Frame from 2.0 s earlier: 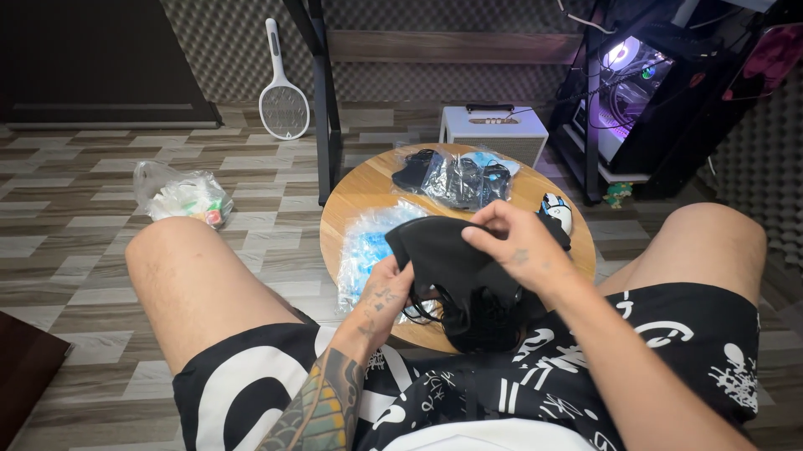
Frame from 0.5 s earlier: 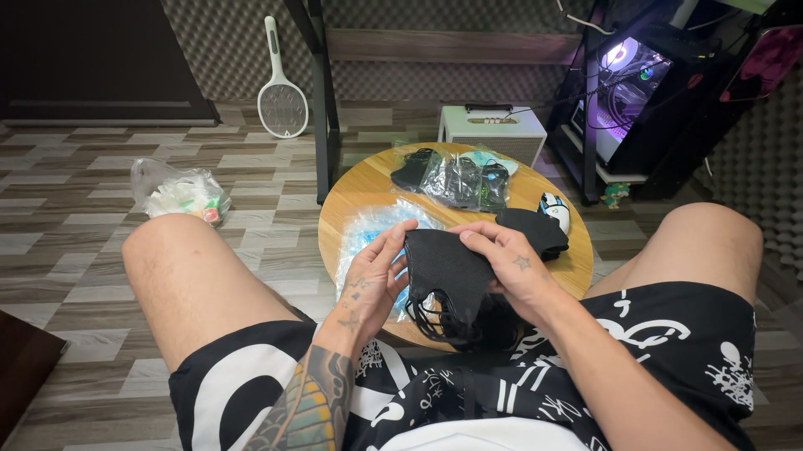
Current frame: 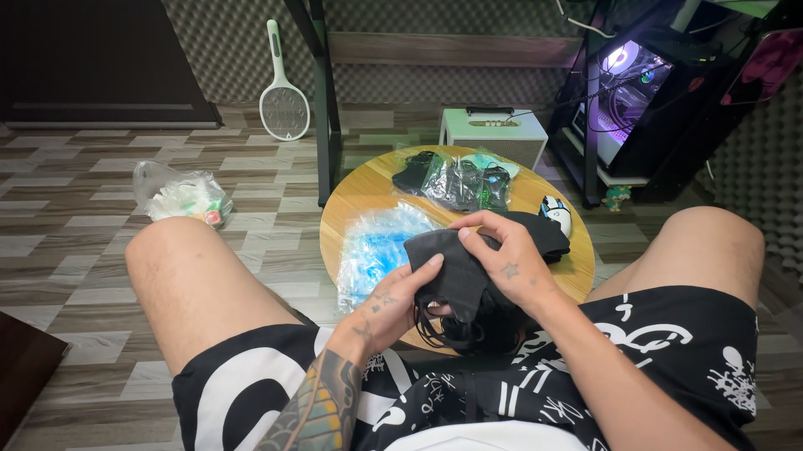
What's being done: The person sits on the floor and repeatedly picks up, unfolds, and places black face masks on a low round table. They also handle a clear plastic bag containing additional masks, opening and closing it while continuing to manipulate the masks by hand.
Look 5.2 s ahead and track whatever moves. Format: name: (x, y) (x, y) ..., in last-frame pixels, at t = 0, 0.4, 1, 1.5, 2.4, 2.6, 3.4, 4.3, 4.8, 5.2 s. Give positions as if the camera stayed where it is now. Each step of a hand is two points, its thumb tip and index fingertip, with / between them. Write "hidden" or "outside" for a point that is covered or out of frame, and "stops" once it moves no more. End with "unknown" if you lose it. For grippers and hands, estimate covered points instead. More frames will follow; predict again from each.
stack of black face masks: (448, 276) (408, 258) (411, 257) (413, 256) (438, 272) (443, 272) (450, 278) (448, 272) (416, 255) (419, 256)
black face mask: hidden (482, 265) (482, 265) (486, 264) (450, 265) (450, 266) hidden hidden hidden hidden
left hand: (444, 252)/(455, 265) (397, 246)/(401, 262) (403, 242)/(407, 254) (403, 244)/(408, 255) (436, 257)/(443, 273) (445, 251)/(453, 274) (429, 236)/(435, 247) (440, 244)/(454, 255) (410, 243)/(416, 258) (417, 247)/(421, 258)
right hand: (460, 231)/(450, 224) (500, 261)/(504, 248) (503, 273)/(522, 248) (515, 250)/(517, 245) (463, 236)/(469, 232) (468, 238)/(471, 234) (465, 240)/(461, 234) (462, 233)/(452, 225) (491, 240)/(493, 230) (500, 272)/(515, 246)

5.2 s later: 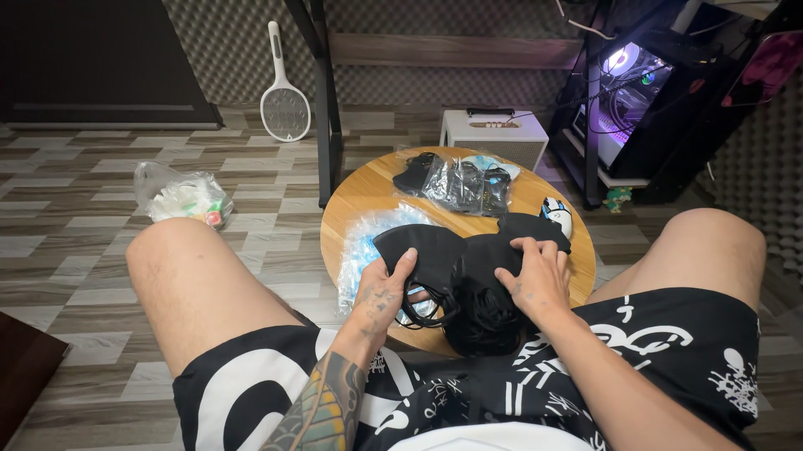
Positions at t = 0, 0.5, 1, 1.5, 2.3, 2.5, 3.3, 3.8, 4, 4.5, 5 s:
stack of black face masks: (420, 257) (420, 256) (414, 251) (438, 271) (444, 271) (444, 270) (446, 269) (413, 255) (409, 254) (417, 257) (411, 255)
black face mask: (487, 266) (489, 264) (495, 249) (446, 263) (449, 267) hidden hidden hidden hidden hidden hidden
black face mask: hidden hidden hidden hidden hidden hidden hidden (484, 265) (484, 265) (490, 263) (514, 232)
left hand: (418, 248)/(423, 259) (417, 249)/(421, 257) (413, 241)/(416, 250) (442, 248)/(447, 264) (435, 242)/(453, 263) (434, 239)/(448, 261) (404, 229)/(421, 226) (413, 248)/(414, 264) (407, 248)/(407, 264) (421, 247)/(419, 262) (410, 245)/(410, 259)
right hand: (501, 273)/(516, 247) (513, 257)/(520, 247) (516, 226)/(512, 213) (468, 245)/(472, 240) (465, 235)/(468, 227) (464, 232)/(454, 231) (467, 237)/(454, 233) (503, 232)/(503, 228) (513, 261)/(524, 245) (518, 264)/(531, 254) (548, 216)/(547, 206)

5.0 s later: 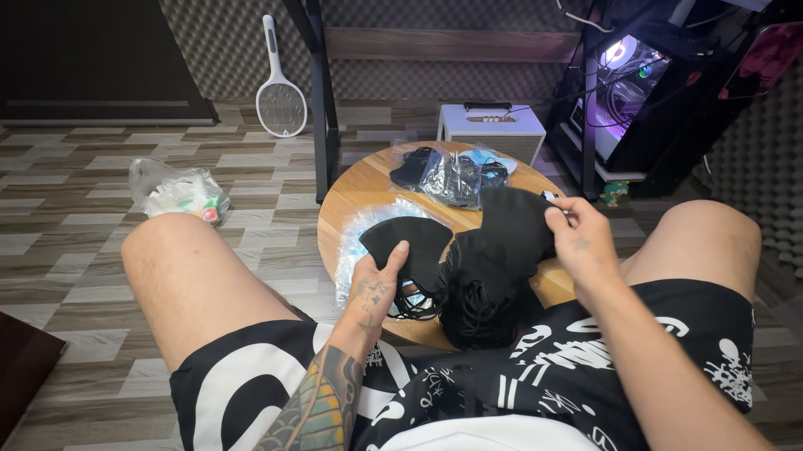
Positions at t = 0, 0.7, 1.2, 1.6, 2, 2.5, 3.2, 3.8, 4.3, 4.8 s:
stack of black face masks: (409, 251) (432, 264) (438, 262) (441, 264) (446, 260) (445, 257) (420, 251) (418, 250) (415, 248) (434, 263)
black face mask: (512, 228) (437, 256) (440, 258) hidden hidden hidden hidden hidden hidden hidden
black face mask: hidden hidden hidden hidden hidden hidden (485, 260) (487, 258) (509, 232) (440, 254)
left hand: (408, 241)/(408, 255) (447, 251)/(443, 266) (432, 237)/(442, 257) (435, 241)/(445, 260) (399, 224)/(415, 217) (413, 219)/(433, 230) (419, 242)/(421, 257) (419, 243)/(421, 255) (411, 243)/(414, 256) (440, 240)/(443, 257)
right hand: (546, 211)/(544, 202) (460, 236)/(472, 230) (460, 226)/(459, 214) (464, 218)/(453, 212) (471, 226)/(458, 221) (466, 222)/(453, 213) (502, 270)/(514, 246) (511, 253)/(519, 246) (542, 214)/(543, 208) (463, 238)/(468, 228)

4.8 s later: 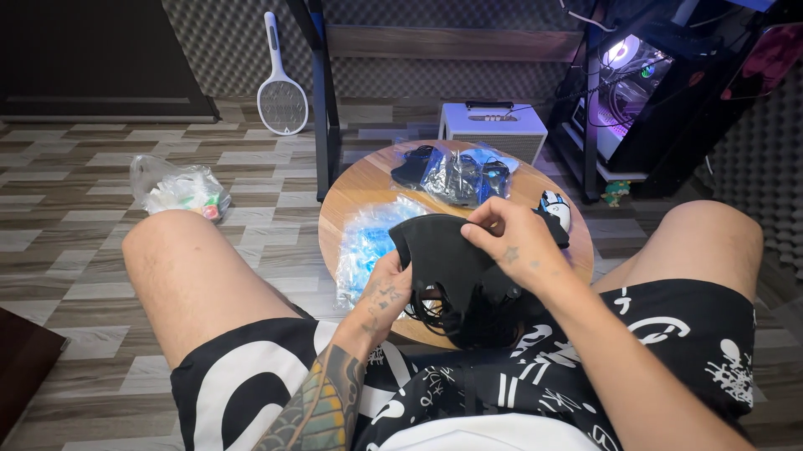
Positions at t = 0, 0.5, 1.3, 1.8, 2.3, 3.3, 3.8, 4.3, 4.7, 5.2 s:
stack of black face masks: (435, 261) (443, 262) (445, 264) (443, 261) (443, 260) (413, 249) (414, 249) (413, 251) (431, 262) (443, 264)
black face mask: hidden hidden hidden hidden hidden (484, 258) (494, 254) (501, 236) (438, 255) (448, 256)
left hand: (441, 238)/(445, 255) (415, 207)/(447, 241) (420, 223)/(440, 238) (393, 218)/(411, 211) (438, 229)/(445, 243) (410, 235)/(408, 241) (413, 236)/(411, 242) (414, 235)/(410, 243) (444, 252)/(442, 257) (419, 216)/(442, 246)
right hand: (465, 236)/(469, 226) (463, 234)/(466, 221) (465, 220)/(452, 218) (465, 228)/(450, 228) (465, 215)/(453, 212) (508, 264)/(518, 243) (524, 242)/(525, 235) (529, 210)/(530, 198) (459, 234)/(465, 227) (468, 236)/(470, 228)

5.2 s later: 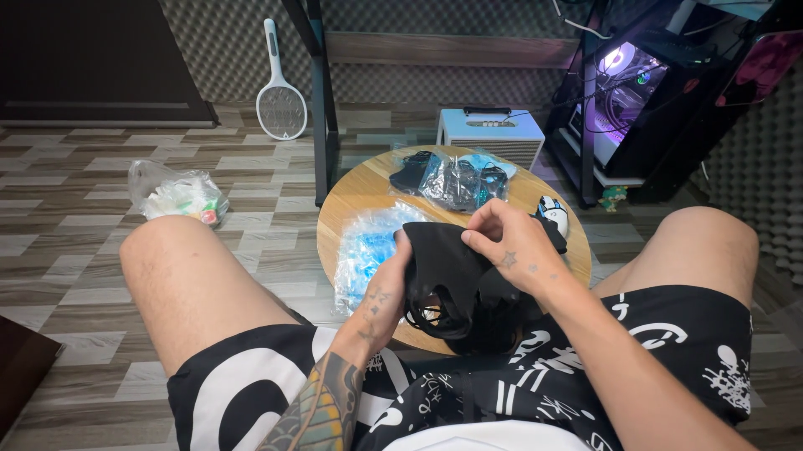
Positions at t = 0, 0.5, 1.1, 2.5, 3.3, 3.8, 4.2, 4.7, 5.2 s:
stack of black face masks: (442, 268) (441, 272) (445, 270) (445, 273) (410, 252) (411, 255) (404, 251) (431, 269) (441, 269)
black face mask: hidden hidden hidden hidden (480, 264) (484, 263) (485, 252) (441, 262) (446, 265)
left hand: (418, 220)/(441, 250) (430, 232)/(446, 247) (396, 223)/(414, 216) (450, 257)/(453, 266) (414, 240)/(407, 250) (415, 243)/(405, 249) (418, 243)/(411, 252) (451, 257)/(444, 267) (441, 240)/(442, 260)
right hand: (466, 240)/(469, 232) (458, 228)/(450, 227) (461, 235)/(446, 236) (457, 230)/(445, 220) (505, 264)/(515, 248) (514, 255)/(517, 248) (509, 230)/(505, 224) (466, 245)/(473, 241) (463, 243)/(471, 239)

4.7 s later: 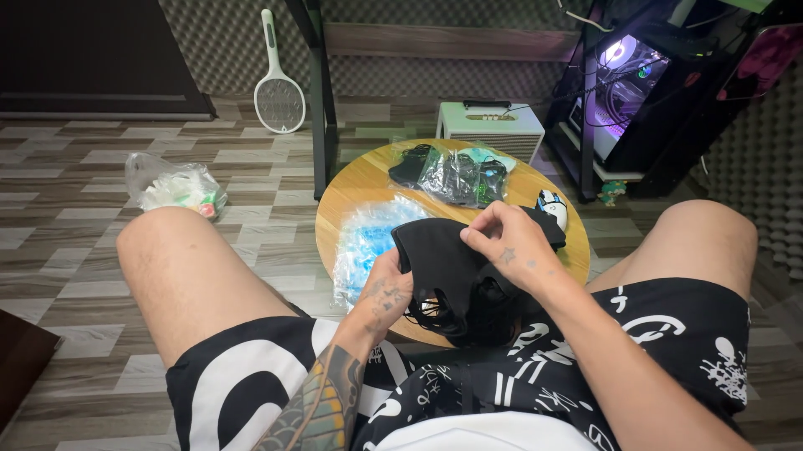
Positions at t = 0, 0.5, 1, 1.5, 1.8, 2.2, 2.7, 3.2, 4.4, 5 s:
stack of black face masks: (432, 263) (441, 262) (451, 264) (492, 228) (549, 221) (535, 229) (529, 231) (503, 242) (463, 242) (530, 214)
clear plastic bag with blue print: (366, 242) (366, 242) (366, 242) (366, 242) (366, 242) (366, 242) (413, 250) (416, 240) (410, 200) (432, 192)
left hand: (451, 251)/(444, 261) (442, 234)/(442, 254) (444, 234)/(445, 241) (423, 218)/(415, 229) (355, 268)/(336, 268) (364, 278)/(339, 275) (368, 278)/(356, 272) (375, 253)/(358, 250) (373, 185)/(356, 173) (412, 179)/(413, 144)
right hand: (466, 239)/(473, 235) (463, 237)/(471, 233) (459, 226)/(459, 217) (503, 218)/(510, 229) (565, 220)/(566, 229) (545, 224)/(546, 232) (543, 223)/(543, 228) (506, 232)/(517, 237) (464, 240)/(462, 230) (537, 211)/(539, 213)

